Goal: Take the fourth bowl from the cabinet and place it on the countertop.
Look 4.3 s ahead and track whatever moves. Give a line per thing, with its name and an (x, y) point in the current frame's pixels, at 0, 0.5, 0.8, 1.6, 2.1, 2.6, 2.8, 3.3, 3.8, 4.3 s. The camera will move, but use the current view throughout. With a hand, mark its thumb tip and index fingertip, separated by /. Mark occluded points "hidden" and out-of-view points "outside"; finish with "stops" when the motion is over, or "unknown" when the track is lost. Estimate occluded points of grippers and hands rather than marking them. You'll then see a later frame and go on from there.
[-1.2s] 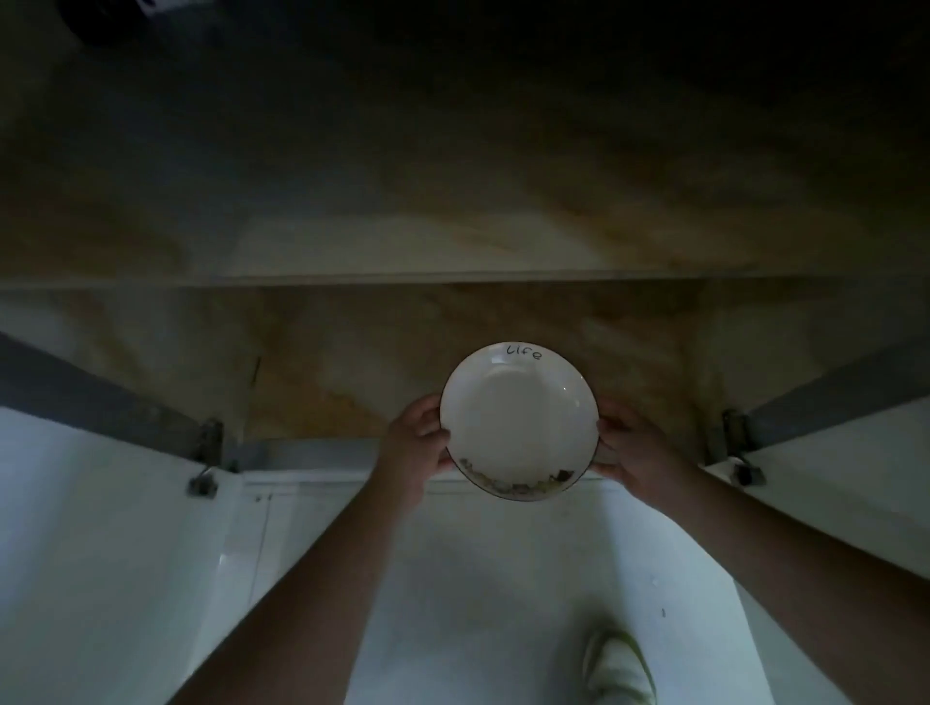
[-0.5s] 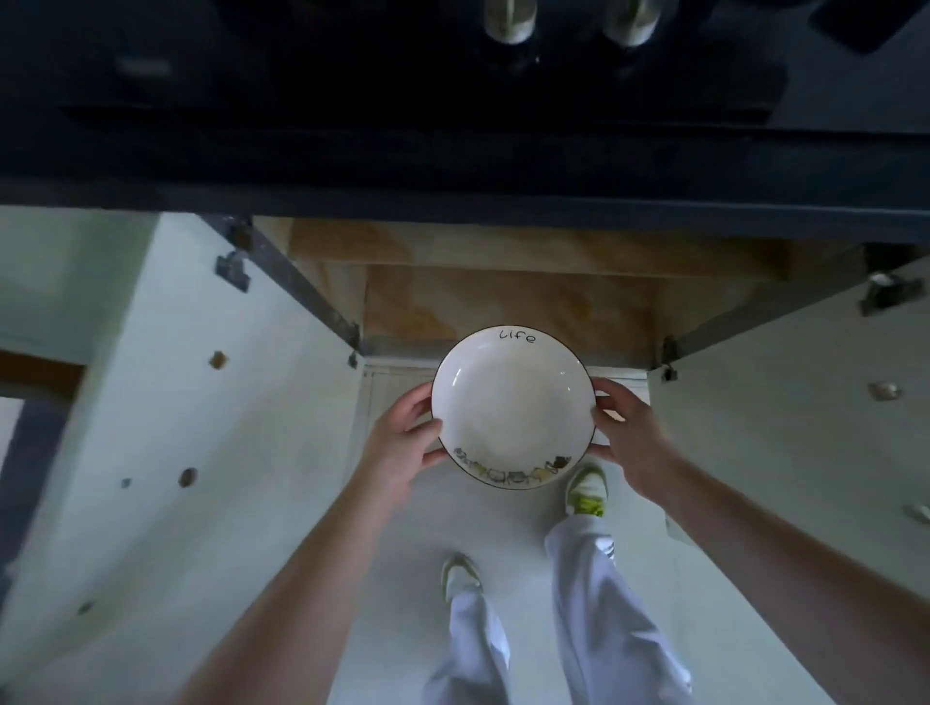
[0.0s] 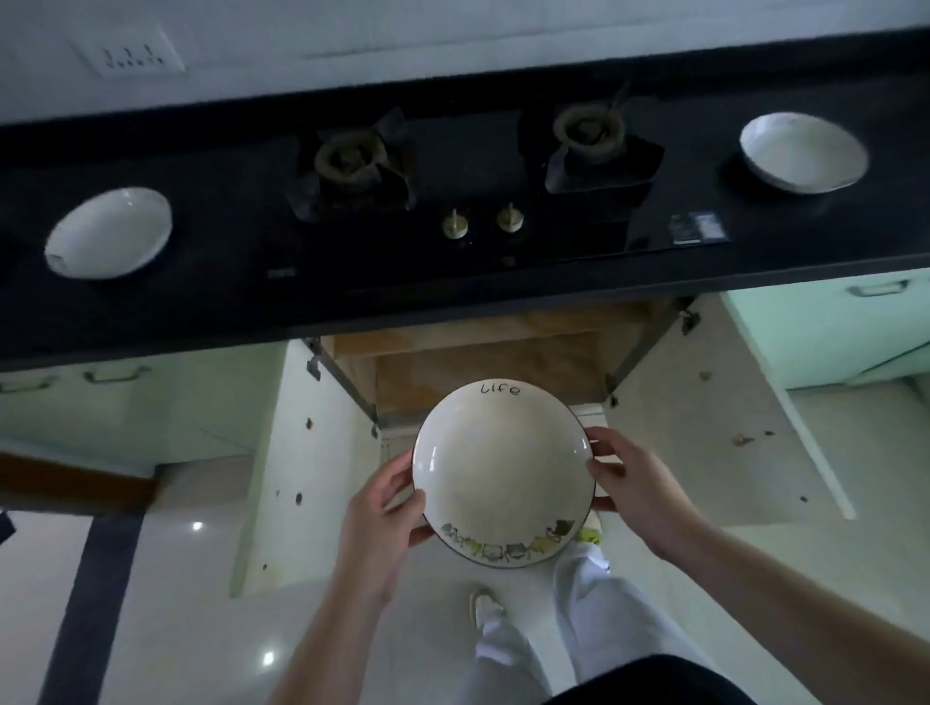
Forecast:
white shallow bowl with Life lettering and cartoon cats: (503, 472) (743, 469) outside outside outside outside outside outside outside outside
left hand: (425, 493)/(425, 451) (608, 457)/(623, 400) outside outside outside outside outside outside outside outside/(920, 124)
right hand: (592, 461)/(576, 437) (878, 499)/(877, 444) outside outside outside outside outside outside outside outside

